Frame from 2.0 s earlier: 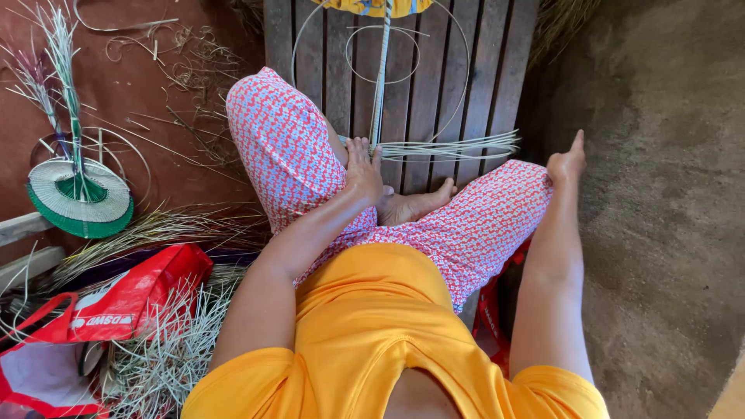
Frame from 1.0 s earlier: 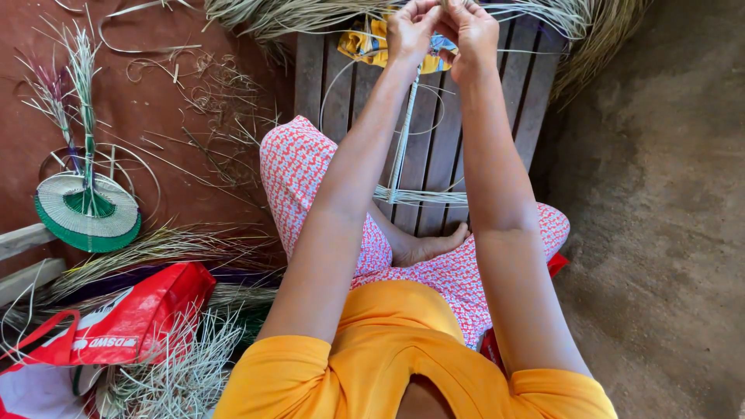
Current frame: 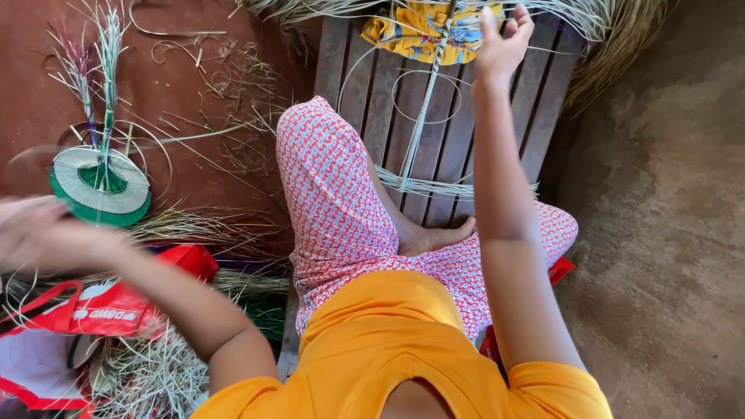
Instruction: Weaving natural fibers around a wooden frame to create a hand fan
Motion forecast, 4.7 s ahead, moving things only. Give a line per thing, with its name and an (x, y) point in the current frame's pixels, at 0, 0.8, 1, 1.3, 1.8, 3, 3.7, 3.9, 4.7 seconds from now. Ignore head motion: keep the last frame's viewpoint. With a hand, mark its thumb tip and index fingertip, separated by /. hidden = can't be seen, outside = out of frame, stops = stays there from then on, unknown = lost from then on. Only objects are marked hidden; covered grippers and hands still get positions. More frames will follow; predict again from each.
long pale palm fiber strip: (192, 136) (461, 140) (467, 138) (475, 137) (496, 135) (533, 145) (545, 150) (545, 149) (521, 106)
left hand: (39, 211)/(41, 216) (435, 180)/(439, 180) (437, 182)/(441, 184) (437, 187)/(443, 189) (444, 204)/(449, 203) (428, 253)/(432, 253) (415, 272)/(408, 281) (407, 273)/(403, 279) (468, 153)/(469, 152)
right hand: (487, 12)/(516, 3) (442, 179)/(438, 171) (439, 180)/(437, 173) (442, 180)/(439, 179) (461, 177)/(460, 175) (513, 150)/(513, 149) (547, 135)/(547, 133) (549, 131)/(551, 130) (478, 131)/(477, 129)

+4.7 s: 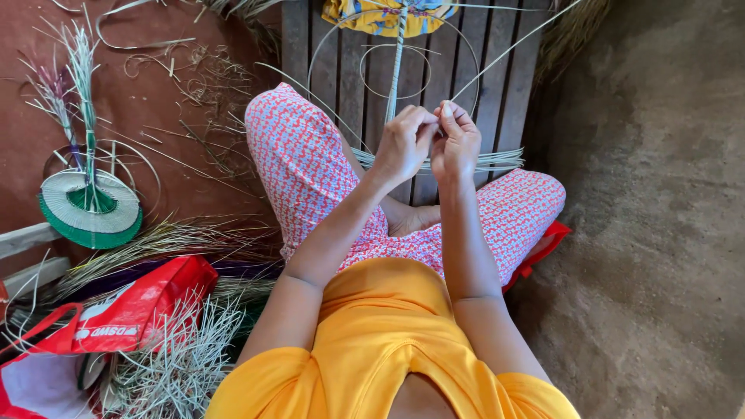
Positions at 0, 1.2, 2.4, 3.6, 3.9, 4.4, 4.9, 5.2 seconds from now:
long pale palm fiber strip: (483, 72) (456, 107) (414, 132) (442, 123) (452, 115) (445, 99) (362, 83) (410, 119)
left hand: (436, 126)/(436, 125) (411, 190)/(412, 194) (370, 174)/(374, 169) (397, 200)/(400, 199) (389, 215)/(388, 218) (389, 153)/(392, 130) (386, 105)/(386, 102) (357, 108)/(354, 106)
right hand: (447, 105)/(446, 103) (472, 70)/(472, 68) (478, 88)/(464, 115) (455, 93)/(452, 92) (474, 74)/(472, 70) (459, 77)/(454, 76) (407, 120)/(403, 107) (432, 123)/(432, 123)

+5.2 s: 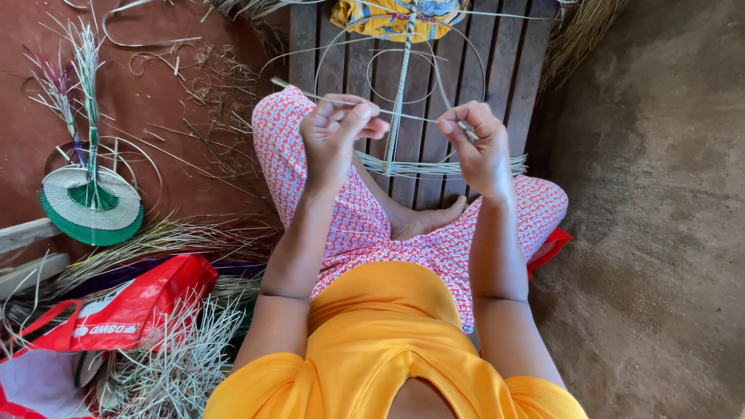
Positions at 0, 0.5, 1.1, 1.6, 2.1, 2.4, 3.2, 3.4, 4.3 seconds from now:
long pale palm fiber strip: (419, 119) (457, 130) (500, 110) (473, 118) (488, 107) (494, 103) (482, 103) (491, 96) (488, 72)
left hand: (367, 106)/(364, 104) (390, 136)/(386, 135) (381, 152)/(384, 151) (384, 144)/(386, 154) (390, 154)/(391, 153) (396, 156)/(396, 154) (408, 160)/(402, 165) (407, 159)/(405, 163) (408, 194)/(405, 202)
right hand: (441, 123)/(441, 123) (416, 137)/(409, 128) (433, 131)/(426, 135) (409, 147)/(407, 143) (427, 140)/(422, 139) (428, 139)/(422, 138) (415, 149)/(413, 151) (417, 148)/(414, 149) (437, 132)/(432, 130)

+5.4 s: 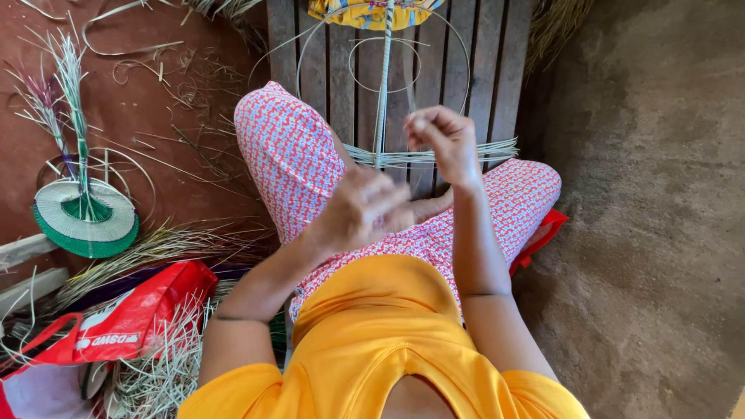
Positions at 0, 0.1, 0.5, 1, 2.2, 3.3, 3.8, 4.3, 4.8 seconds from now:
long pale palm fiber strip: (410, 81) (367, 89) (346, 84) (444, 83) (448, 109) (427, 69) (402, 139) (460, 97) (460, 98)
left hand: (403, 213)/(407, 195) (390, 160)/(405, 143) (383, 149)/(384, 146) (404, 148)/(405, 148) (391, 210)/(387, 221) (399, 176)/(389, 154) (373, 158)/(375, 158) (387, 161)/(391, 162) (390, 178)/(391, 182)
right hand: (413, 122)/(411, 120) (404, 141)/(395, 138) (420, 129)/(414, 131) (410, 136)/(408, 131) (458, 88)/(456, 82) (403, 133)/(401, 129) (427, 129)/(428, 106) (395, 155)/(394, 152) (406, 141)/(405, 140)

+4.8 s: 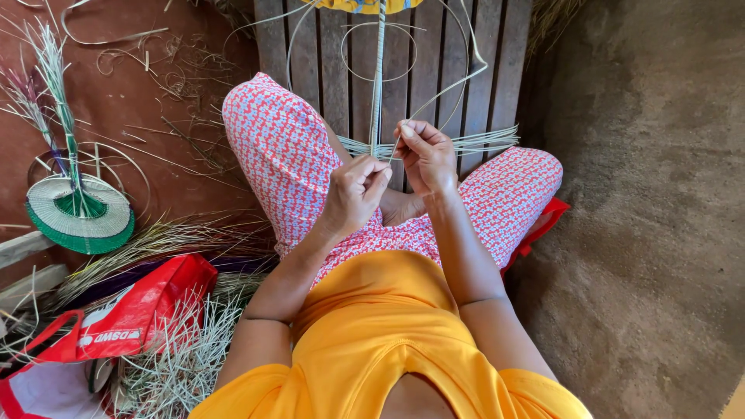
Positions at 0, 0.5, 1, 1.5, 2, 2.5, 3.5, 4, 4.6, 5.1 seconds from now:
long pale palm fiber strip: (460, 81) (441, 78) (444, 75) (422, 66) (411, 63) (448, 116) (450, 45) (453, 100) (421, 132) (454, 115)
left hand: (386, 169)/(388, 173) (382, 199)/(383, 205) (371, 233)/(369, 242) (293, 169)/(240, 131) (378, 138)/(379, 138) (365, 223)/(363, 227) (350, 179)/(350, 180) (374, 174)/(376, 175) (232, 179)/(191, 148) (385, 170)/(385, 171)
right hand: (403, 128)/(402, 127) (414, 111)/(412, 107) (429, 92)/(426, 90) (408, 104)/(408, 101) (393, 113)/(392, 111) (480, 72)/(480, 66) (439, 107)/(440, 113) (409, 138)/(408, 138) (447, 121)/(448, 120) (425, 138)/(426, 136)

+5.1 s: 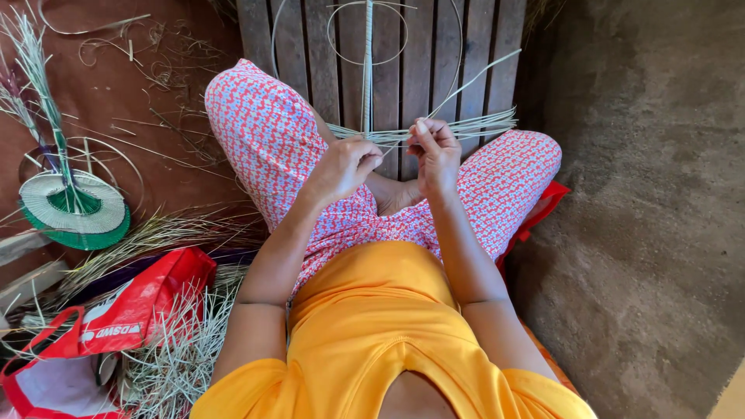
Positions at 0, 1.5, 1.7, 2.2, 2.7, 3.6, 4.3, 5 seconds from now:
long pale palm fiber strip: (448, 99) (448, 85) (452, 87) (459, 94) (466, 92) (420, 40) (338, 89) (437, 110)
left hand: (379, 159)/(379, 160) (408, 150)/(408, 148) (413, 157)/(413, 156) (412, 173)/(412, 171) (416, 202)/(411, 202) (403, 129)/(404, 130) (373, 110)/(371, 108) (418, 161)/(427, 142)
right hand: (420, 124)/(420, 122) (417, 141)/(414, 135) (421, 142)/(416, 140) (426, 144)/(424, 141) (442, 136)/(438, 130) (405, 146)/(403, 142) (439, 166)/(457, 151) (437, 141)/(434, 146)

